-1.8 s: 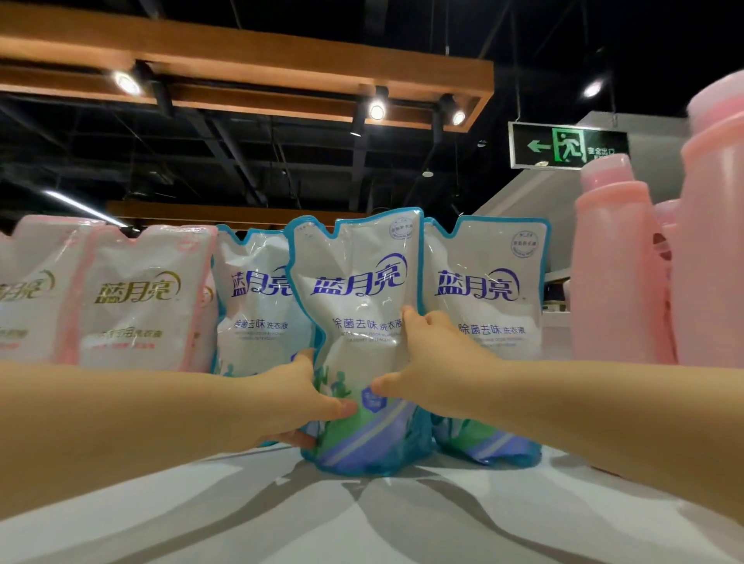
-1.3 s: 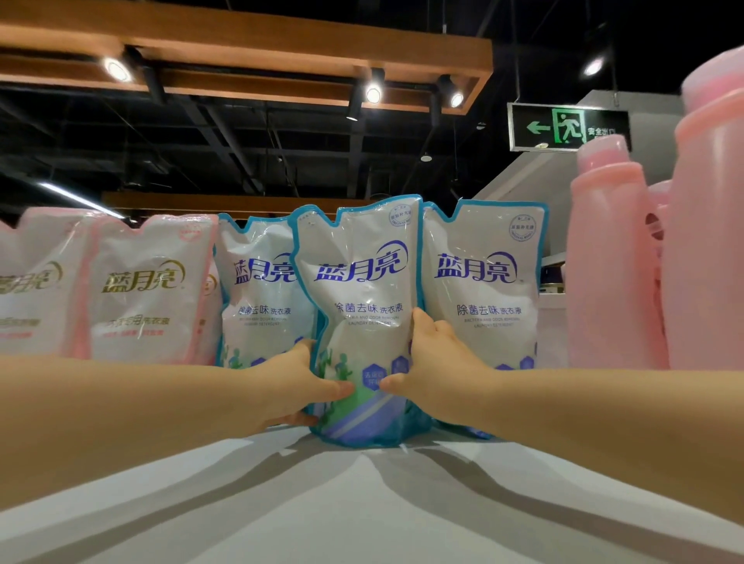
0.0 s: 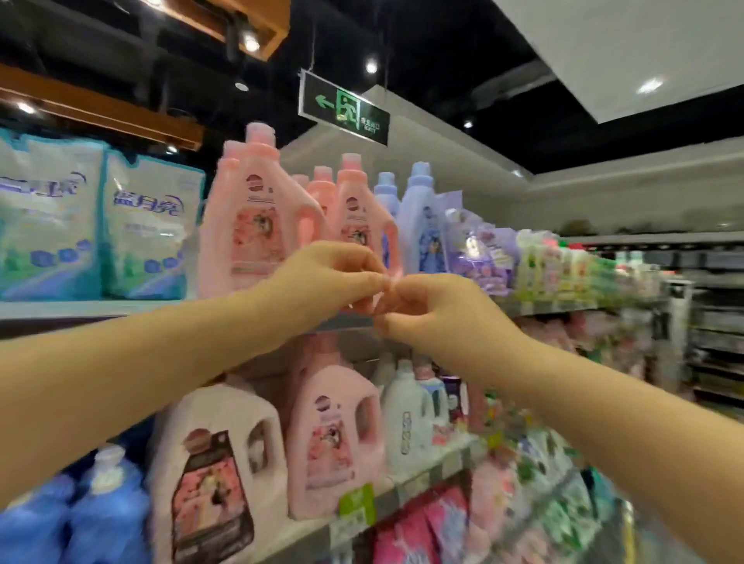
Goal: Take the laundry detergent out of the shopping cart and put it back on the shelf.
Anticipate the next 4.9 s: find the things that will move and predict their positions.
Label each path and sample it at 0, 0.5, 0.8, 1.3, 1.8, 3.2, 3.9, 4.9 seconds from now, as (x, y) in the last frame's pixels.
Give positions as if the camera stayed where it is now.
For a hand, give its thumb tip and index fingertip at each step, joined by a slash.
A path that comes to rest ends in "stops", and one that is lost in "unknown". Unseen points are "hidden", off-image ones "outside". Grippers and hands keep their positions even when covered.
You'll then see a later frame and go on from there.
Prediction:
left hand: (390, 287)/(393, 296) outside outside outside outside outside outside outside
right hand: (373, 320)/(363, 324) outside outside outside outside outside outside outside

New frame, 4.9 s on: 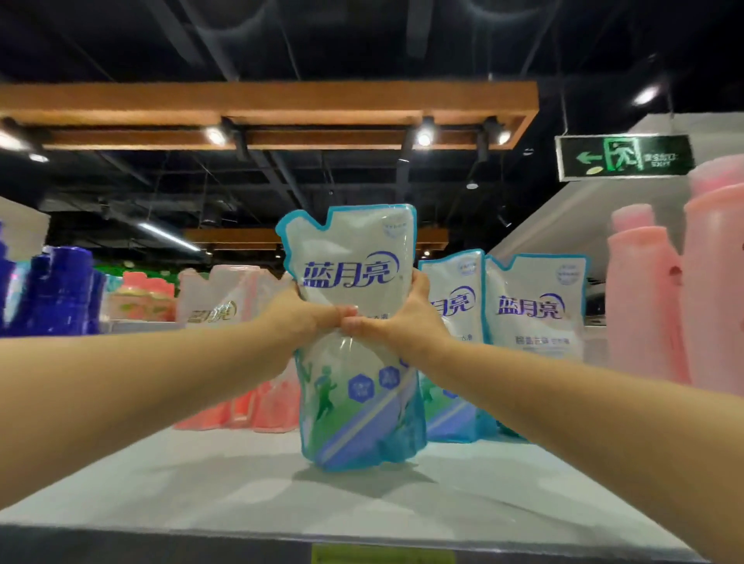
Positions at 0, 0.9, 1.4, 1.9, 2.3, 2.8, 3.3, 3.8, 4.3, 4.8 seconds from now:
left hand: (360, 312)/(338, 293) (354, 424)/(324, 367) (358, 409)/(320, 359) (360, 407)/(329, 366) (353, 408)/(332, 370) (376, 391)/(363, 375) unknown

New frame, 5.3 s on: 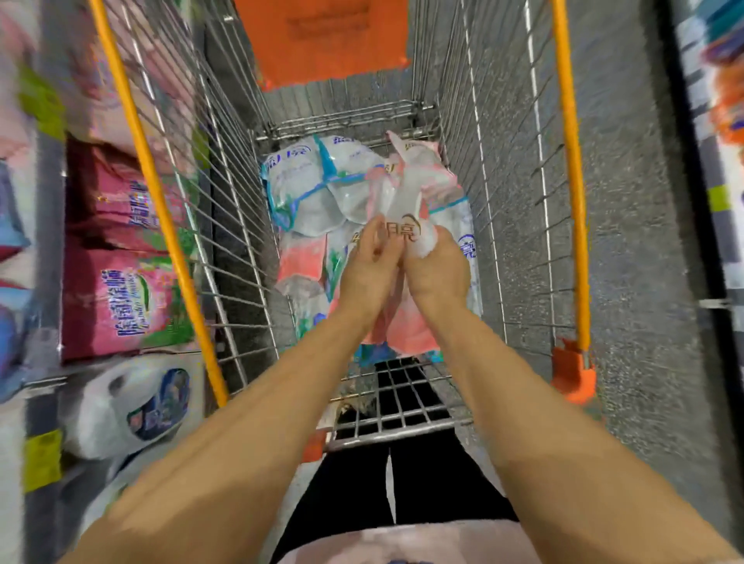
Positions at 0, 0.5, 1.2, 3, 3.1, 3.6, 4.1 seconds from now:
pink and white detergent pouch: (403, 256) (241, 132) hidden hidden hidden hidden hidden
left hand: (398, 235)/(381, 214) (319, 244)/(256, 117) unknown
right hand: (405, 229)/(419, 226) (77, 29)/outside unknown

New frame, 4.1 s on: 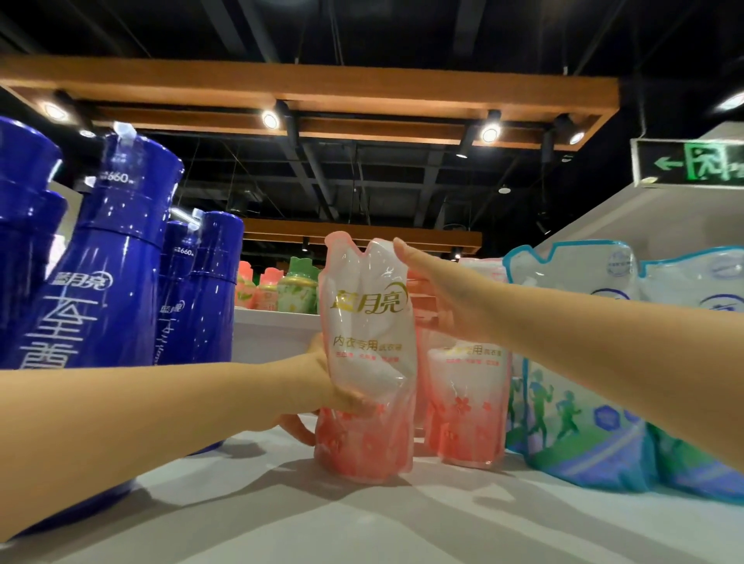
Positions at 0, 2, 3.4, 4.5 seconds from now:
left hand: (368, 406)/(336, 339) (388, 378)/(326, 316) unknown
right hand: (385, 245)/(395, 270) (377, 368)/(403, 376) unknown

